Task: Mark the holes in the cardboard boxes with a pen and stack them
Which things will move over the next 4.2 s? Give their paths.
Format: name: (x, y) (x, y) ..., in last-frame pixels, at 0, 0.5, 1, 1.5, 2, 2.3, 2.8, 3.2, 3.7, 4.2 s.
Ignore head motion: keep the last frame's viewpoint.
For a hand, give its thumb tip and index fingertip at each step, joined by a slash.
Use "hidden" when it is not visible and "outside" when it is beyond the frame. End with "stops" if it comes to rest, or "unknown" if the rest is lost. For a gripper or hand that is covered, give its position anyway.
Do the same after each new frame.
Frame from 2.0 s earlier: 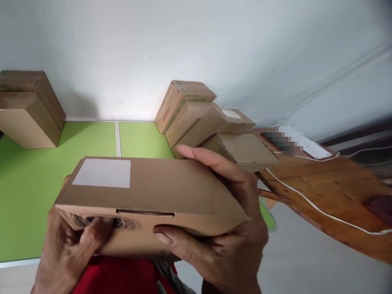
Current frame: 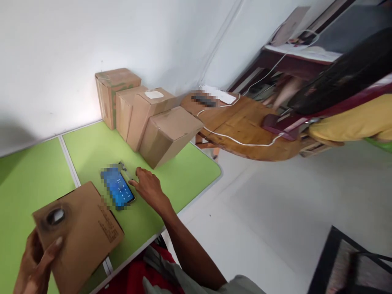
flat cardboard box with round hole and printed text: (80, 235) (106, 231) (107, 235) (108, 235) (81, 239) (78, 243) (80, 244) (79, 239) (109, 216) (75, 242)
black and clear pen: (129, 173) hidden hidden hidden (125, 168) (128, 178) (128, 188) stops
smartphone: (118, 187) (118, 187) (118, 187) (118, 187) (118, 187) (118, 187) (111, 191) (104, 216) (44, 271) (58, 268)
left hand: (64, 227)/(56, 221) (89, 227)/(76, 212) (95, 230)/(78, 212) (92, 231)/(78, 214) (62, 239)/(55, 230) (58, 241)/(54, 232) (58, 246)/(55, 235) (58, 246)/(56, 236) (80, 240)/(78, 224) (70, 236)/(65, 225)
right hand: (130, 181)/(130, 179) (109, 193)/(113, 193) (89, 217)/(94, 216) (105, 194)/(110, 197) (132, 173)/(133, 176) (139, 181)/(138, 181) (113, 207)/(123, 189) (122, 205)/(122, 194) (74, 272)/(74, 228) (86, 265)/(87, 222)

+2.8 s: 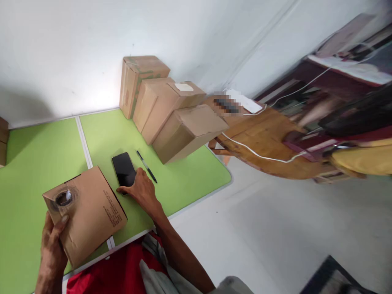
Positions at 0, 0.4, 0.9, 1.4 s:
flat cardboard box with round hole and printed text: (86, 215) (87, 210) (118, 195) (84, 211)
smartphone: (125, 171) (133, 183) (95, 207) (108, 207)
left hand: (68, 212)/(64, 203) (69, 211)/(65, 204) (91, 209)/(87, 197) (81, 205)/(75, 196)
right hand: (118, 189)/(130, 175) (133, 186)/(131, 178) (93, 230)/(87, 198) (102, 228)/(100, 195)

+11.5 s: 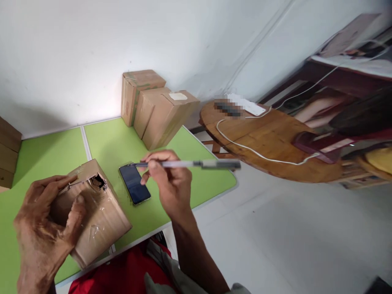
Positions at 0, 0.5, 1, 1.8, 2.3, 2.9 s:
taped cardboard box with torn corner: (92, 214) (91, 212) (91, 211) (86, 219) (80, 224) (94, 218)
black and clear pen: (187, 164) (152, 167) (155, 171) stops
smartphone: (135, 183) (135, 183) (133, 179) (126, 200) (118, 215) (144, 182)
left hand: (78, 196)/(77, 182) (81, 195)/(75, 181) (81, 197)/(75, 181) (77, 196)/(75, 181) (76, 197)/(74, 184) (84, 204)/(79, 190)
right hand: (145, 162)/(142, 165) (156, 179)/(155, 180) (128, 198)/(139, 183) (137, 231)/(119, 198) (136, 242)/(109, 206) (144, 179)/(147, 187)

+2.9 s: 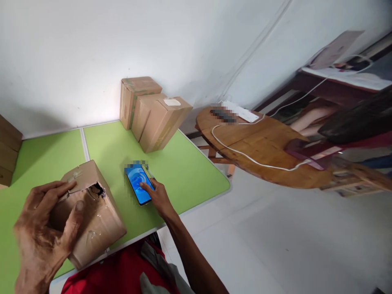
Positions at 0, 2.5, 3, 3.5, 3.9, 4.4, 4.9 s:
taped cardboard box with torn corner: (89, 215) outside stops
narrow cardboard box with white sticker: (165, 123) (165, 123) (165, 123) (160, 119) (154, 113) (94, 184) (86, 185)
right hand: (140, 180)/(143, 188) (45, 201)/(43, 177) (193, 100)/(181, 104) unknown

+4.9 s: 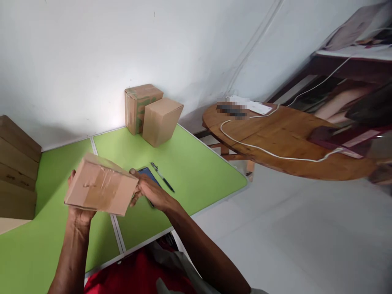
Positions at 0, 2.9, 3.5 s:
narrow cardboard box with white sticker: (101, 186) (91, 189) (115, 208)
left hand: (73, 169)/(93, 167) (79, 185)/(67, 162) (105, 180)/(87, 161)
right hand: (128, 169)/(115, 188) (114, 244)/(108, 219) (110, 174)/(113, 159)

